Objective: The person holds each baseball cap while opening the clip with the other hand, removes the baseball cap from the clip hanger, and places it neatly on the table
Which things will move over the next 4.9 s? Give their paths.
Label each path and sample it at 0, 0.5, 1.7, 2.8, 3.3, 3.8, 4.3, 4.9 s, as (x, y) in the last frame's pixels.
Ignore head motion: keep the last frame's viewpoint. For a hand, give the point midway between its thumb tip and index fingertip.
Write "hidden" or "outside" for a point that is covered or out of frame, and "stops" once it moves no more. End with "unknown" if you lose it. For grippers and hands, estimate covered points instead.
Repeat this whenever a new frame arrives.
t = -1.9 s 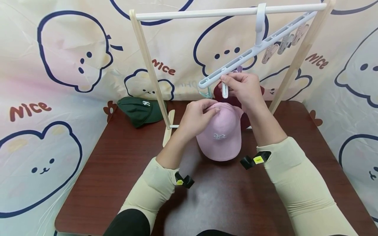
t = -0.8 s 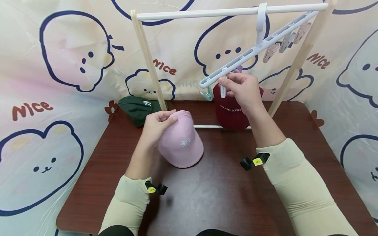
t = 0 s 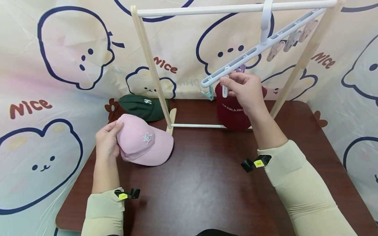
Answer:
pink baseball cap: (144, 140) (135, 136) (134, 135) (129, 135) stops
left hand: (120, 120) (108, 118) (104, 111) (188, 90) (208, 88) (209, 90) (208, 91) (211, 109)
right hand: (218, 76) (219, 76) (219, 76) (218, 78) (217, 78) (223, 78) (237, 68) (230, 68)

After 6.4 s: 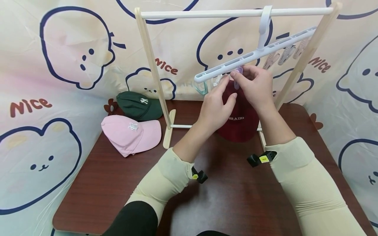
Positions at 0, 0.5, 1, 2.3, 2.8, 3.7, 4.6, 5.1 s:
maroon baseball cap: (237, 114) (235, 114) (234, 114) (233, 113) (233, 113) (232, 115) (229, 125) (227, 133)
left hand: (229, 84) (231, 82) (231, 83) (232, 83) (233, 84) (232, 87) (232, 101) (228, 110)

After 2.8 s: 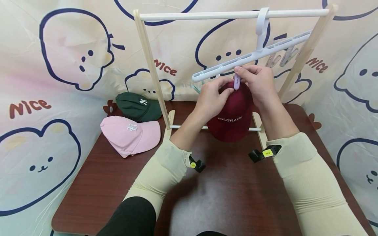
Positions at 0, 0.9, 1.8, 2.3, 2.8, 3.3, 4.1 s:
maroon baseball cap: (231, 113) (231, 115) (228, 125) (226, 133) (219, 133) (206, 119) hidden
left hand: (231, 85) (230, 88) (230, 101) (227, 110) (214, 108) (194, 97) unknown

